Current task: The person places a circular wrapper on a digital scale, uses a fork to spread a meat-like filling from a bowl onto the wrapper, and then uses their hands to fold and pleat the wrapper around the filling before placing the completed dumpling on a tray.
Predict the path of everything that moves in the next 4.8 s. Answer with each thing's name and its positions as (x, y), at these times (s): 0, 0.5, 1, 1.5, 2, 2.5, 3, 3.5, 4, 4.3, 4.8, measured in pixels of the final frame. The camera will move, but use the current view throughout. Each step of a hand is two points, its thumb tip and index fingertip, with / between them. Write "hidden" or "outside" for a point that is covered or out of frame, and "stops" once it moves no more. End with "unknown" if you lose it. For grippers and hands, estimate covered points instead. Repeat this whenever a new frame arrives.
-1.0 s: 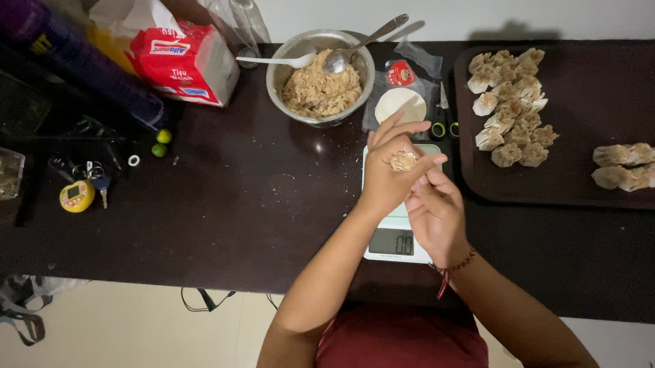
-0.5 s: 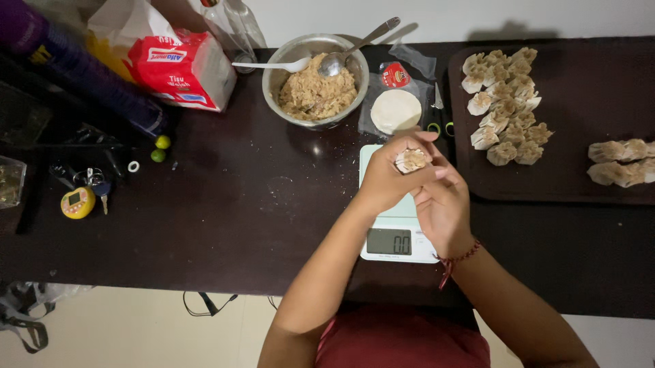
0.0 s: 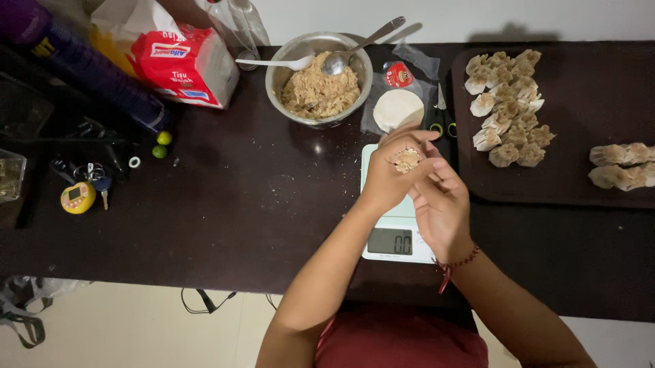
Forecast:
pleated open-top dumpling: (406, 160) (421, 155) (422, 152) (451, 148) (535, 170) (543, 174) (533, 172) stops
left hand: (441, 160)/(423, 162) (444, 164)/(440, 143) (450, 168)/(435, 132) (441, 156)/(437, 140) (513, 172)/(514, 164) (516, 170)/(500, 173) (505, 176)/(495, 164) (419, 119)/(412, 131) (389, 125)/(389, 151) (379, 124)/(388, 148) (383, 127)/(380, 150)
right hand: (418, 174)/(425, 146) (434, 161)/(436, 139) (432, 168)/(440, 142) (453, 156)/(456, 145) (526, 176)/(535, 173) (531, 183)/(533, 180) (532, 167)/(538, 163) (438, 122)/(423, 120) (414, 138)/(410, 128) (409, 131)/(409, 135) (415, 120)/(409, 119)

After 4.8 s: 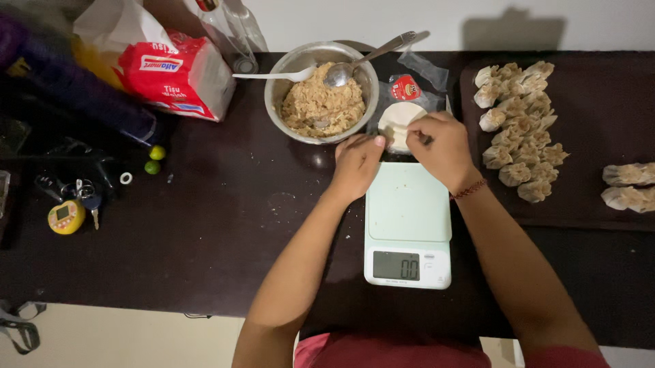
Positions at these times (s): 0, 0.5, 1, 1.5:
round white dumpling wrapper: (402, 126) (404, 126) (450, 91) (447, 95)
left hand: (380, 139)/(377, 161) (388, 126)/(398, 124) (395, 133)/(398, 128) (407, 128)/(413, 117)
right hand: (412, 128)/(407, 127) (412, 128)/(410, 125) (469, 101)/(466, 97) (479, 101)/(478, 98)

